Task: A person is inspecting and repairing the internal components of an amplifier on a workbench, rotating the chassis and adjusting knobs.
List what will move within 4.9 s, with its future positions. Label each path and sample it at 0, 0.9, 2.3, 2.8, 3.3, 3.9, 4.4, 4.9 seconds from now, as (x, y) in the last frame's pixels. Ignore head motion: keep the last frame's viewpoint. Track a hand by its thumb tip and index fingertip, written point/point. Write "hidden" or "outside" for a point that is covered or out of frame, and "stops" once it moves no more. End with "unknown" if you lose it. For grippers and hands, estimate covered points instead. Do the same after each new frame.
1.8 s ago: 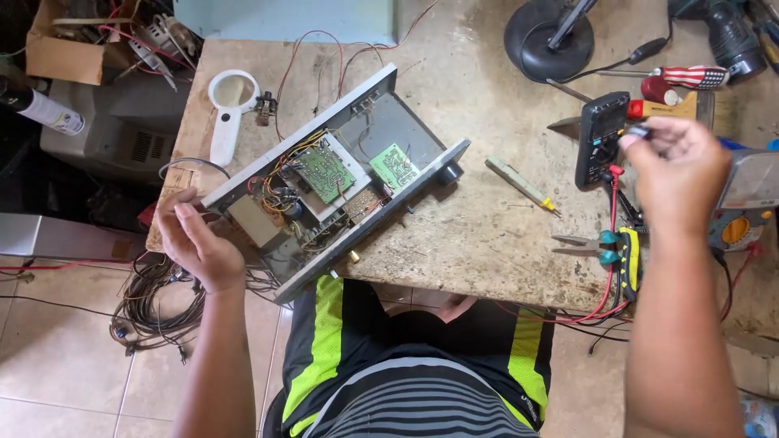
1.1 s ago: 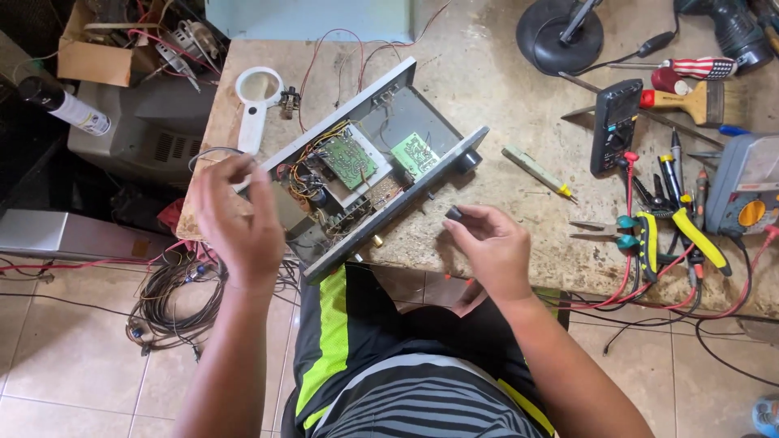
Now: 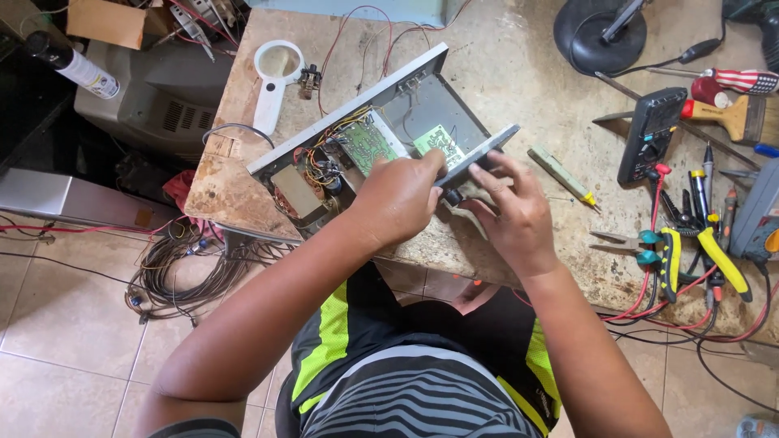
open metal amplifier chassis: (383, 152) (381, 155) (377, 171) (383, 164) stops
left hand: (438, 190)/(436, 173) (427, 189)/(435, 176) (340, 277)/(312, 274) (292, 316)/(252, 301) (350, 406)/(297, 409) (191, 221)/(132, 218) (183, 134)/(168, 160) (184, 136)/(172, 164)
right hand: (467, 197)/(474, 165) (452, 200)/(460, 155) (481, 181)/(503, 154) (473, 190)/(514, 149) (471, 155)/(497, 126) (488, 171)/(509, 153) (450, 204)/(469, 184) (445, 202)/(458, 189)

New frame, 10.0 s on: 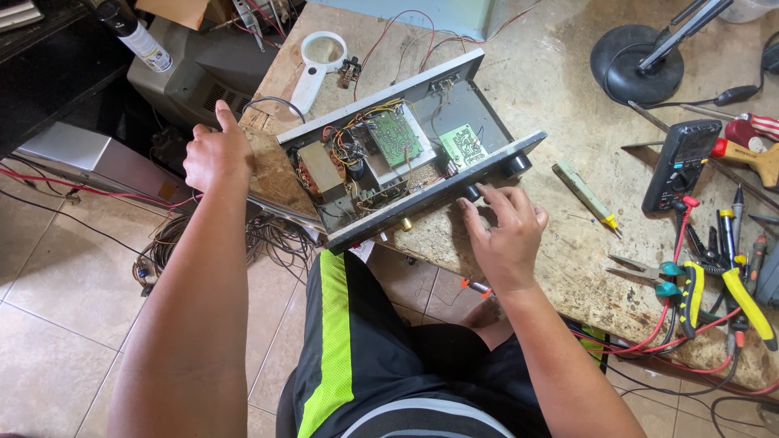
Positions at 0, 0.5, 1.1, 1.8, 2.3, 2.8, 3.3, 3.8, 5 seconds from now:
left hand: (221, 107)/(213, 138) (221, 106)/(213, 137) (221, 107)/(213, 137) (222, 106)/(213, 137) (222, 106)/(214, 137) (219, 108)/(211, 138) (205, 169)/(199, 176) (353, 267)/(315, 257) (363, 285)/(342, 272)
right hand: (462, 202)/(475, 189) (463, 200)/(475, 190) (462, 202)/(476, 188) (465, 204)/(477, 189) (466, 204)/(477, 189) (460, 204)/(475, 192) (471, 206)/(485, 179) (474, 204)/(486, 185) (426, 108)/(431, 108)

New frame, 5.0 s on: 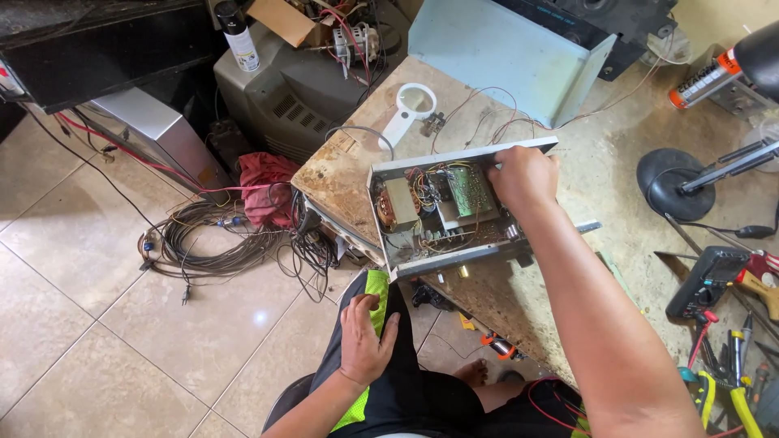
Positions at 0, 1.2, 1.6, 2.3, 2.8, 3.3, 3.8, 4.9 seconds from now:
open metal amplifier chassis: (469, 207) (469, 207) (469, 207) (479, 210) (487, 208) (494, 210) stops
left hand: (395, 317)/(379, 299) (397, 315)/(384, 297) (382, 329)/(372, 317) (428, 177)/(425, 166) (431, 180)/(426, 169) (450, 154)/(448, 143) (495, 140)/(496, 137) (508, 150)/(495, 154)
right hand: (492, 171)/(496, 172) (544, 173)/(544, 173) (535, 194)/(536, 194) (534, 193)/(532, 192) (536, 192)/(533, 191) (535, 192)/(532, 192) (521, 175)/(523, 172) (531, 166)/(531, 172)

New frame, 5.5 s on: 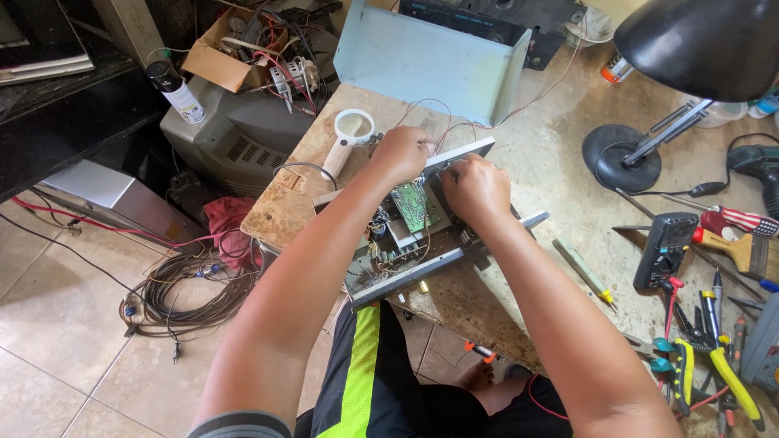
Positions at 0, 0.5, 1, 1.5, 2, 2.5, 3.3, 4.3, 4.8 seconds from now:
small black control knob: (481, 262) (481, 262) (481, 262) (481, 262) (481, 262) (481, 262) (487, 263) (513, 283) (527, 294)
left hand: (426, 147)/(434, 144) (433, 158)/(437, 150) (437, 158)/(442, 147) (409, 131)/(405, 115) (368, 130)/(363, 122) (295, 200)/(300, 206) (453, 254)/(443, 226) (479, 255)/(478, 239) (481, 257)/(474, 237)
right hand: (448, 177)/(450, 177) (449, 173)/(449, 176) (445, 171)/(445, 170) (461, 172)/(466, 160) (482, 173)/(484, 162) (502, 257)/(505, 255) (473, 264)/(483, 254) (498, 281)/(513, 272) (517, 304)/(533, 287)

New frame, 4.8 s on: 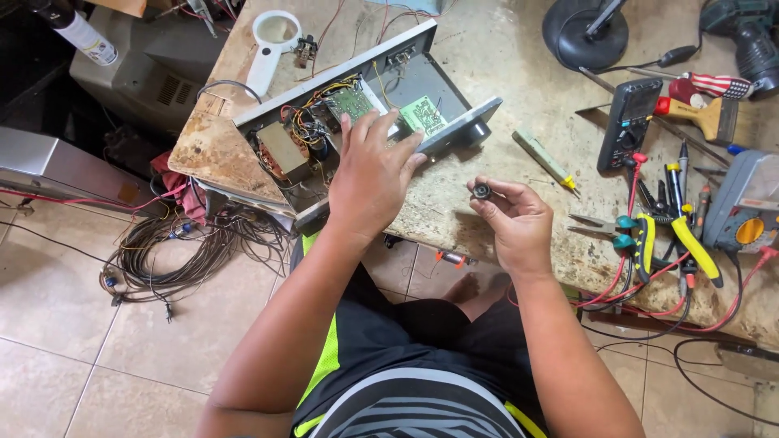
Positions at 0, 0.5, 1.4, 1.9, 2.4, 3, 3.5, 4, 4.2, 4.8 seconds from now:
open metal amplifier chassis: (365, 130) (364, 126) (364, 126) (364, 126) (364, 126) (361, 121) (395, 157) (389, 168) (391, 171) (389, 175)
small black control knob: (481, 191) (479, 205) (466, 219) (459, 212) (454, 192) (431, 164) (470, 168) (471, 167) (474, 171) (465, 160)
left hand: (424, 156)/(418, 137) (459, 199)/(464, 179) (475, 233)/(467, 200) (463, 223)/(456, 192) (449, 208)/(442, 173) (276, 74)/(291, 82) (313, 175)/(322, 142) (334, 108)/(332, 82) (340, 111)/(339, 83) (343, 119)/(337, 107)
right hand: (471, 203)/(486, 183) (479, 213)/(479, 194) (474, 224)/(463, 206) (462, 227)/(467, 206) (452, 203)/(460, 188) (431, 172)/(440, 159) (470, 169)/(470, 157) (475, 174)/(474, 156) (477, 178)/(475, 161) (464, 166)/(469, 151)

